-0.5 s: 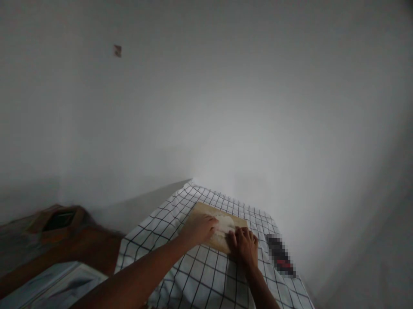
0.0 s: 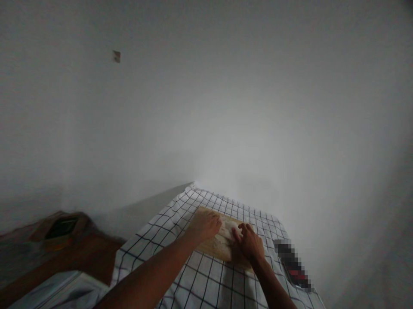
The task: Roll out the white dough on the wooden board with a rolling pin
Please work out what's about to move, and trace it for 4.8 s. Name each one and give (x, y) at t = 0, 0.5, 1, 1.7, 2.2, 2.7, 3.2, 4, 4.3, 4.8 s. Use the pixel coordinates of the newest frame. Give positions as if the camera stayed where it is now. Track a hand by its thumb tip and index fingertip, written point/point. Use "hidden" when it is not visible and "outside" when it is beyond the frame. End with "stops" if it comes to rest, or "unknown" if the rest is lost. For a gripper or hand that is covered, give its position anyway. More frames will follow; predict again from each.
wooden rolling pin: (228, 229) (230, 228) (232, 229) (228, 230) (225, 246) (226, 231) (231, 232) (230, 230) (230, 230) (227, 232)
right hand: (235, 228)/(237, 229) (238, 225)/(236, 223) (238, 239)/(234, 236) (237, 237)/(235, 229) (233, 254)/(236, 251) (234, 228)/(236, 234) (241, 229)/(244, 242) (240, 225)/(242, 238) (240, 231)/(242, 238) (240, 235)/(240, 244)

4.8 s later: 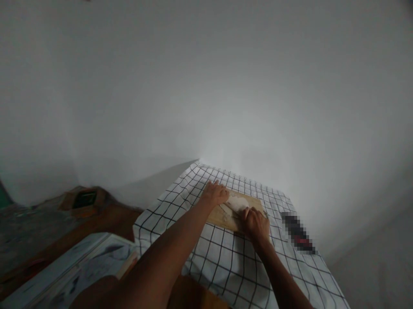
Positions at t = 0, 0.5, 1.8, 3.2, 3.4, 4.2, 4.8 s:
wooden rolling pin: (235, 206) (231, 211) (243, 217) hidden hidden (244, 207) (246, 210)
left hand: (226, 192)/(226, 192) (221, 199)/(224, 193) (182, 197)/(184, 190) (190, 172)/(188, 173) (197, 174)/(199, 171) (233, 195)/(241, 191) (241, 196)/(238, 193)
right hand: (248, 209)/(247, 217) (243, 221)/(240, 220) (250, 239)/(250, 226) unknown

